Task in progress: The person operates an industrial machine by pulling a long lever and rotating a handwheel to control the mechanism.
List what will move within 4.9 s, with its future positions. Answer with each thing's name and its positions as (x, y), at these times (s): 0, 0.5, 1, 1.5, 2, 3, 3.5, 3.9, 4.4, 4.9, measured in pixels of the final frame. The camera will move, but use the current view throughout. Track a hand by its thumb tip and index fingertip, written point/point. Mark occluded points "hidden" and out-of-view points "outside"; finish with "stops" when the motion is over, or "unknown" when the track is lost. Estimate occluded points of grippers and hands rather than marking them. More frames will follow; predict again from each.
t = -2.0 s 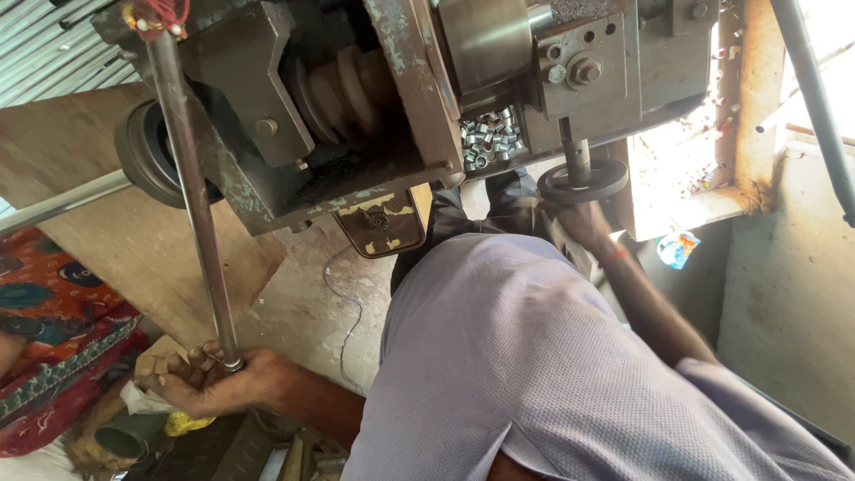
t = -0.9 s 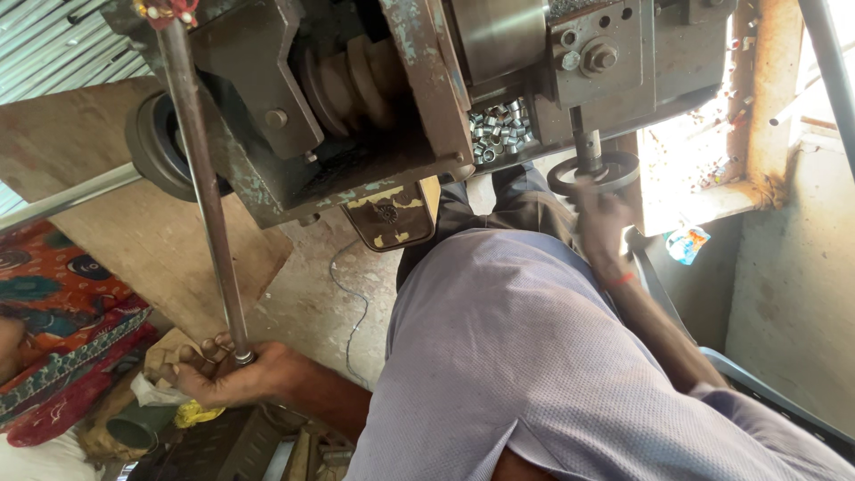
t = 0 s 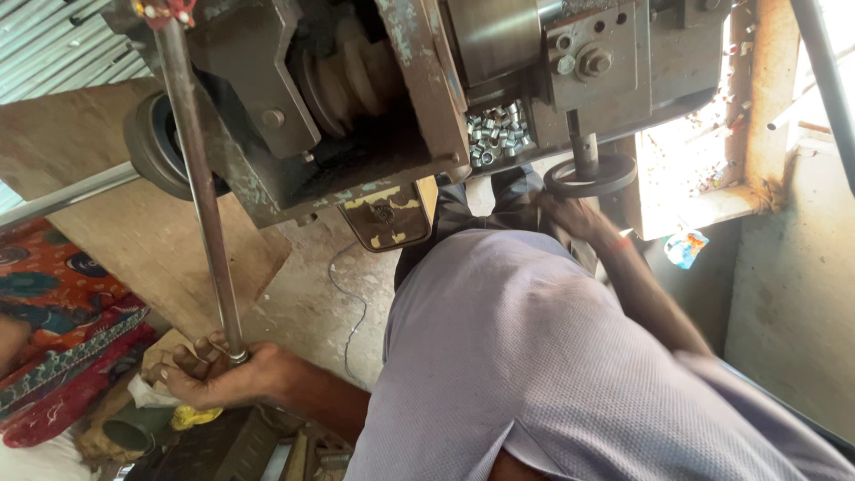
left hand: (170, 377)/(168, 359) (178, 377)/(170, 357) (177, 379)/(161, 360) (181, 385)/(169, 367) (188, 381)/(187, 356) (179, 384)/(164, 363) (189, 385)/(176, 360) (180, 384)/(169, 362) (197, 382)/(188, 355) (181, 387)/(166, 368)
right hand: (545, 193)/(550, 182) (578, 187)/(565, 194) (654, 166)/(611, 200) (549, 179)/(553, 176) (569, 174)/(566, 169) (647, 168)/(605, 177) (670, 162)/(626, 199) (552, 187)/(557, 172) (559, 172)/(565, 153) (595, 180)/(588, 168)

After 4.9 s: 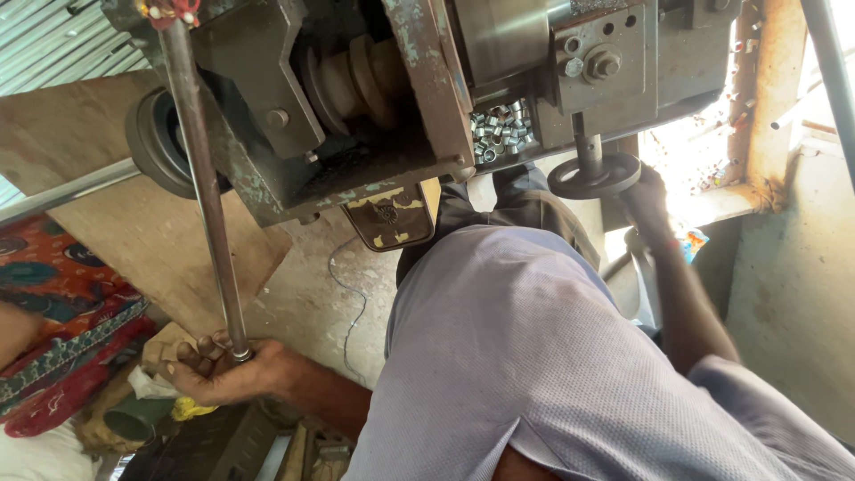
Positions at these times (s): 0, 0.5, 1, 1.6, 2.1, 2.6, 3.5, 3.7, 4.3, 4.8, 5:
right hand: (598, 179)/(590, 166) (654, 169)/(611, 177) (651, 165)/(611, 198) (577, 213)/(564, 209) (549, 199)/(546, 188) (581, 187)/(568, 206) (585, 177)/(575, 197) (562, 180)/(564, 172) (567, 170)/(571, 164) (568, 182)/(566, 178) (606, 179)/(582, 196)

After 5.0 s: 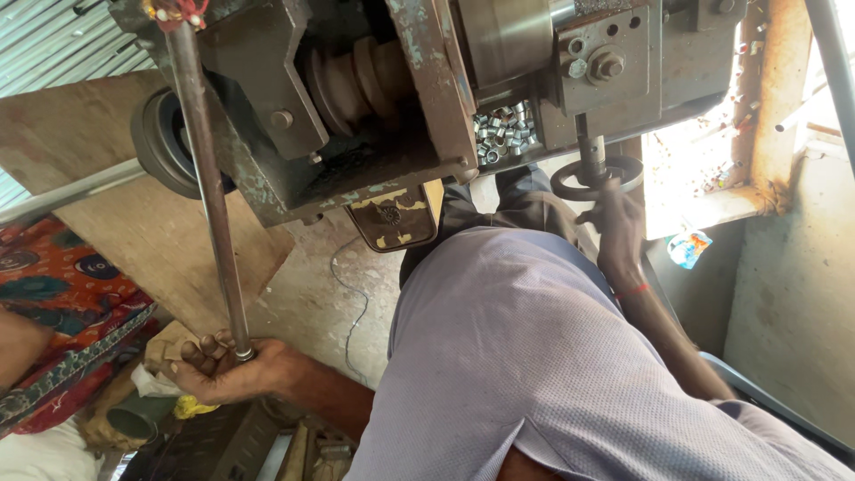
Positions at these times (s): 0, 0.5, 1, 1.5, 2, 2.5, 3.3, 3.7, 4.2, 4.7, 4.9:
left hand: (182, 380)/(173, 357) (181, 375)/(174, 354) (179, 376)/(177, 358) (197, 376)/(186, 352) (178, 376)/(173, 355) (181, 379)/(166, 355) (183, 375)/(171, 351) (183, 376)/(182, 357) (174, 375)/(181, 353) (199, 369)/(177, 359) (179, 379)/(179, 354)
right hand: (609, 181)/(585, 198) (665, 166)/(619, 195) (553, 177)/(560, 182) (568, 171)/(572, 173) (604, 179)/(592, 167) (650, 171)/(611, 168) (551, 175)/(561, 195) (570, 207)/(560, 213) (562, 205)/(556, 200) (599, 186)/(585, 200) (649, 173)/(614, 173)

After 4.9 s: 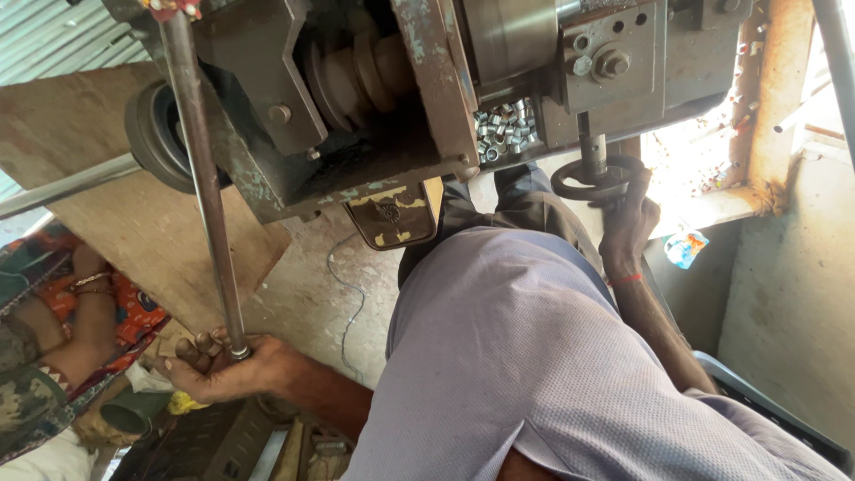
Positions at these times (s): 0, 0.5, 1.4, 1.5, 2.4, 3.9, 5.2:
left hand: (173, 376)/(174, 350) (177, 377)/(176, 351) (183, 371)/(182, 345) (178, 370)/(185, 346) (174, 371)/(169, 350) (187, 367)/(191, 346) (175, 369)/(171, 348)
right hand: (649, 172)/(613, 172) (678, 166)/(627, 195) (578, 180)/(573, 174) (571, 170)/(566, 162) (648, 172)/(609, 178) (569, 181)/(574, 170) (676, 163)/(631, 197)

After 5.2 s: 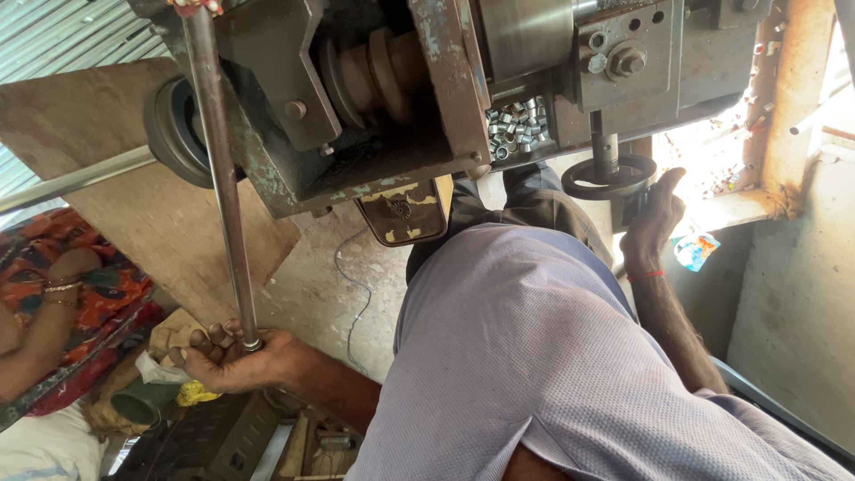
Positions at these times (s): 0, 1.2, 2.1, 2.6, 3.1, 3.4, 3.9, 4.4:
right hand: (689, 164)/(642, 198) (555, 192)/(569, 195) (674, 173)/(620, 190) (590, 177)/(578, 195) (572, 202)/(570, 207) (583, 177)/(591, 158) (584, 182)/(580, 186) (670, 170)/(622, 177)

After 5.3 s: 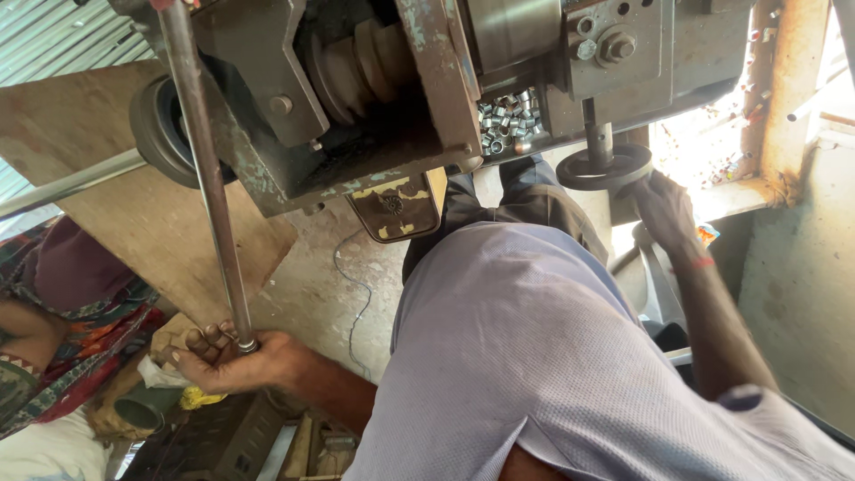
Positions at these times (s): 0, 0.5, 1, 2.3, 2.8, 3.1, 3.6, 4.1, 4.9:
right hand: (624, 171)/(609, 178) (571, 170)/(568, 156) (569, 181)/(568, 175) (581, 169)/(576, 168) (582, 163)/(586, 153) (564, 184)/(570, 173) (612, 171)/(589, 192) (673, 155)/(630, 192) (613, 189)/(595, 181)

